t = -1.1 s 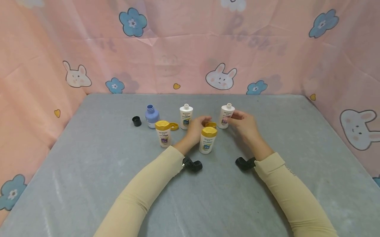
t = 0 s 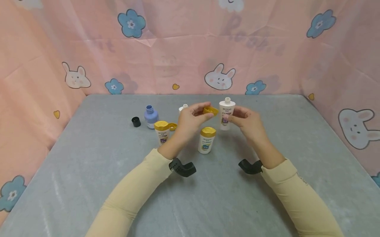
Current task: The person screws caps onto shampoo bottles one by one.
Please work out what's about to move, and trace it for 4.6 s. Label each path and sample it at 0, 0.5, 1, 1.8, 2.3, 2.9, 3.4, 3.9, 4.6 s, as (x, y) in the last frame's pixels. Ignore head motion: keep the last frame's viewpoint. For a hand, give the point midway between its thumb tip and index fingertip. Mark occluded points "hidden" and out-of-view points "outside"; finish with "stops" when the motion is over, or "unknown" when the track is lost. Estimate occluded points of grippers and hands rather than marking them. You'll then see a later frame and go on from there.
white shampoo bottle with purple label: (226, 115) (232, 119) (227, 130) (213, 144) (213, 145) (212, 148) (211, 150) (211, 151) (211, 153)
yellow bottle cap: (210, 111) (201, 115) (193, 120) (190, 124) (193, 128) (194, 131) (194, 135) (196, 137) (195, 140)
left hand: (218, 109) (206, 114) (199, 118) (195, 121) (197, 125) (198, 128) (200, 131) (201, 134) (202, 138)
right hand: (230, 111) (235, 115) (231, 127) (216, 140) (214, 140) (213, 144) (211, 146) (211, 147) (210, 150)

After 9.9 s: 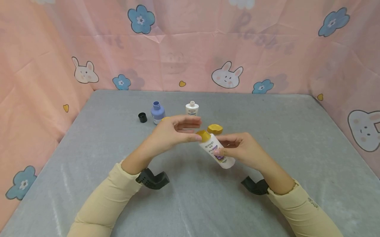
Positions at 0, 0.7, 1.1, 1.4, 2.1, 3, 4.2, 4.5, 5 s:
left hand: (206, 130) (209, 136) (210, 136) (208, 132) (208, 136) stops

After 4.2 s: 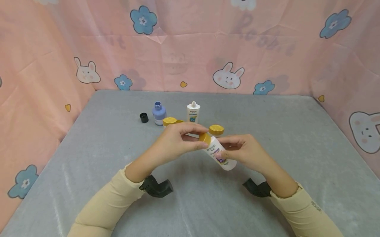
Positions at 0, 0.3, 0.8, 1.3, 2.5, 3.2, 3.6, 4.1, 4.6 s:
white shampoo bottle with purple label: (220, 153) (220, 153) (219, 154) (220, 155) (220, 156) (222, 165) (222, 151) stops
yellow bottle cap: (205, 140) (204, 138) (206, 138) (206, 139) (205, 141) (207, 148) (208, 135) stops
left hand: (213, 139) (212, 137) (211, 138) (211, 138) (211, 140) (213, 148) (210, 131) (213, 134) (214, 135)
right hand: (218, 149) (218, 149) (218, 149) (218, 149) (219, 151) (221, 158) (221, 147) stops

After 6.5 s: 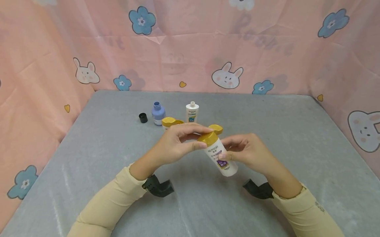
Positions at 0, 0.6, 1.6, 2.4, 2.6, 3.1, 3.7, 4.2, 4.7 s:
white shampoo bottle with purple label: (222, 158) (221, 143) (234, 104) (230, 117) (229, 119) stops
yellow bottle cap: (208, 139) (212, 123) (236, 88) (232, 104) (231, 106) stops
left hand: (213, 139) (216, 128) (237, 95) (232, 109) (231, 111) (228, 109) (195, 93) (181, 104) (185, 113)
right hand: (221, 152) (223, 135) (240, 96) (237, 111) (236, 112) (235, 113) (234, 94) (209, 104) (203, 107)

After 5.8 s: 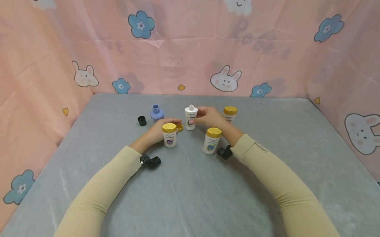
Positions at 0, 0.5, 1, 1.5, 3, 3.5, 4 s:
white shampoo bottle with teal label: (191, 118) (194, 117) (205, 103) (214, 111) (211, 148) (211, 152) (210, 154)
yellow bottle cap: (179, 127) (175, 121) (171, 106) (181, 112) (192, 134) (194, 139) (194, 141)
left hand: (185, 125) (180, 119) (179, 105) (188, 112) (197, 131) (199, 137) (200, 139)
right hand: (196, 116) (199, 115) (210, 101) (217, 108) (210, 144) (208, 149) (208, 149)

